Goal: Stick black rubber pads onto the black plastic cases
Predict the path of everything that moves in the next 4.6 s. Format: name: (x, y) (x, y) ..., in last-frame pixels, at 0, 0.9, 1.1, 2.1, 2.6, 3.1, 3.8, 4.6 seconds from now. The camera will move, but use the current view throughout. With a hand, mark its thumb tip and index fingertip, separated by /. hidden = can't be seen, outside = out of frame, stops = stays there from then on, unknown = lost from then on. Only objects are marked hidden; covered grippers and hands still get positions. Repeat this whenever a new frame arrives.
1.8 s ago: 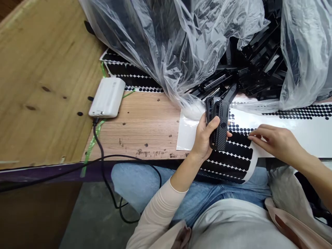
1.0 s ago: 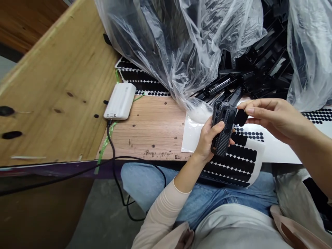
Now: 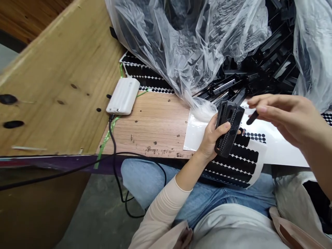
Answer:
stack of black plastic cases: (228, 128) (227, 129) (227, 129) (230, 128) (318, 173) hidden hidden hidden
black plastic case: hidden hidden hidden hidden hidden hidden (236, 113) (226, 132)
oval black rubber pad: (253, 118) (236, 117) (235, 118) hidden hidden hidden hidden hidden
left hand: (232, 122)/(230, 115) (230, 121)/(230, 115) (230, 121)/(231, 115) (233, 125)/(233, 117) (223, 118)/(220, 109) (225, 119)/(225, 112) (223, 115)/(236, 118) (228, 117)/(230, 115)
right hand: (252, 115)/(254, 117) (237, 111)/(238, 114) (237, 113)/(238, 114) (237, 113)/(237, 97) (290, 155)/(277, 133) unknown

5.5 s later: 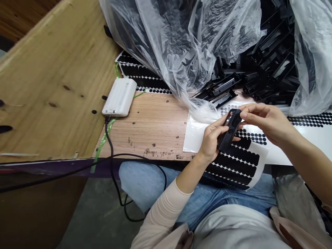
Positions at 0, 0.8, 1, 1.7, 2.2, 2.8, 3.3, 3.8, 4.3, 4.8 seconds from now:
right hand: (239, 116)/(241, 119) (239, 115)/(239, 118) (239, 114)/(240, 118) (237, 116)/(239, 117) (239, 117)/(239, 118) (239, 117)/(238, 103) (241, 119)/(241, 122) (237, 127)/(240, 129) (229, 130)/(233, 129) (232, 124)/(237, 123)

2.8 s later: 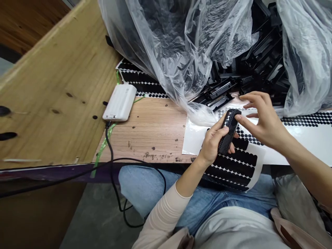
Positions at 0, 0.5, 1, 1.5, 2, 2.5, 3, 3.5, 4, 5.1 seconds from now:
black plastic case: (229, 131) (225, 129) (225, 129) (225, 129) (224, 130) (221, 129) (216, 127) stops
black plastic case: hidden hidden hidden hidden hidden (233, 81) (230, 129) (222, 128) stops
oval black rubber pad: (234, 120) (229, 117) (228, 116) (228, 117) (228, 118) hidden hidden hidden hidden hidden
left hand: (230, 127)/(228, 112) (225, 124)/(227, 115) (225, 123)/(227, 116) (225, 123)/(227, 115) (231, 126)/(228, 118) (226, 123)/(224, 121) (229, 125)/(222, 118) (221, 118)/(221, 120) (221, 118)/(222, 118) (224, 120)/(224, 120)
right hand: (235, 118)/(234, 105) (239, 121)/(239, 124) (233, 128)/(238, 130) (225, 131)/(230, 131) (229, 126)/(234, 125) (233, 90)/(236, 89) (235, 130)/(235, 135) (234, 119)/(235, 121) (230, 124)/(235, 127) (239, 126)/(241, 126)

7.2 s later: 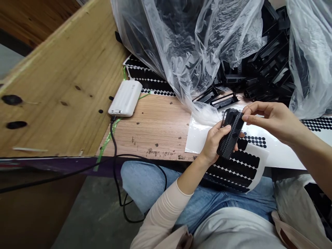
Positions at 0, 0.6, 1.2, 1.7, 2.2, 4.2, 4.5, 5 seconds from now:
black plastic case: (225, 128) (224, 128) (224, 128) (224, 128) (224, 128) hidden (217, 115) (215, 119)
black plastic case: (232, 135) (231, 135) (231, 135) (231, 135) (231, 135) hidden (221, 120) (221, 123)
right hand: (239, 117)/(244, 120) (241, 118)/(244, 122) (242, 117)/(245, 122) (239, 118)/(244, 122) (237, 119)/(244, 121) (239, 114)/(243, 112) (252, 123)/(249, 125) (240, 125)/(239, 127)

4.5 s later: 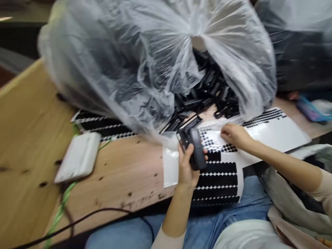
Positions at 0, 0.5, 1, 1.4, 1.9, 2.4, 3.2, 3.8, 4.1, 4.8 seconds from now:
black plastic case: (184, 144) (183, 148) (184, 148) (184, 148) (183, 148) (184, 148) (188, 147) stops
black plastic case: (190, 146) (190, 149) (191, 149) (191, 149) (191, 149) (191, 149) (194, 151) stops
black plastic case: (197, 149) (197, 151) (199, 150) (199, 150) (200, 150) (199, 150) (200, 153) (201, 155) stops
oval black rubber pad: hidden hidden hidden hidden hidden hidden (218, 150) (201, 143) stops
left hand: (193, 143)/(189, 139) (192, 145)/(191, 143) (194, 144)/(192, 141) (194, 145)/(191, 141) (194, 145)/(191, 140) (195, 145)/(192, 141) (195, 147)/(195, 142) stops
right hand: (221, 135)/(220, 137) (212, 141)/(213, 143) (202, 144)/(210, 145) (196, 150)/(205, 149) (196, 153)/(205, 150) (197, 153)/(203, 148) (219, 150)/(220, 149) (200, 141)/(206, 140) stops

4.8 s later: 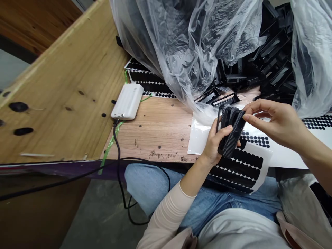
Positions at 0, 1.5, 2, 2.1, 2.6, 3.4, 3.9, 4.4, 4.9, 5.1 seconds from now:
black plastic case: (221, 123) (214, 121) (214, 122) (213, 121) (212, 121) (209, 120) (214, 122) (212, 121) stops
black plastic case: (226, 129) (221, 123) (219, 125) (219, 125) (219, 124) (214, 123) (220, 125) stops
black plastic case: (233, 134) (227, 125) (225, 127) (225, 127) (227, 126) (220, 125) (227, 129) stops
black plastic case: hidden (236, 130) (234, 131) (237, 132) (240, 142) (237, 140) (236, 133) stops
left hand: (234, 125)/(230, 119) (229, 121)/(220, 113) (225, 122)/(222, 118) (227, 122)/(222, 117) (228, 120)/(225, 119) (218, 119)/(226, 123) (232, 128)/(224, 115) (235, 127)/(224, 113) stops
right hand: (242, 116)/(245, 120) (239, 134)/(238, 127) (240, 122)/(240, 124) (241, 122)/(240, 125) (242, 119)/(247, 121) (250, 133)/(254, 134) (244, 119)/(238, 120) (240, 130)/(245, 134) stops

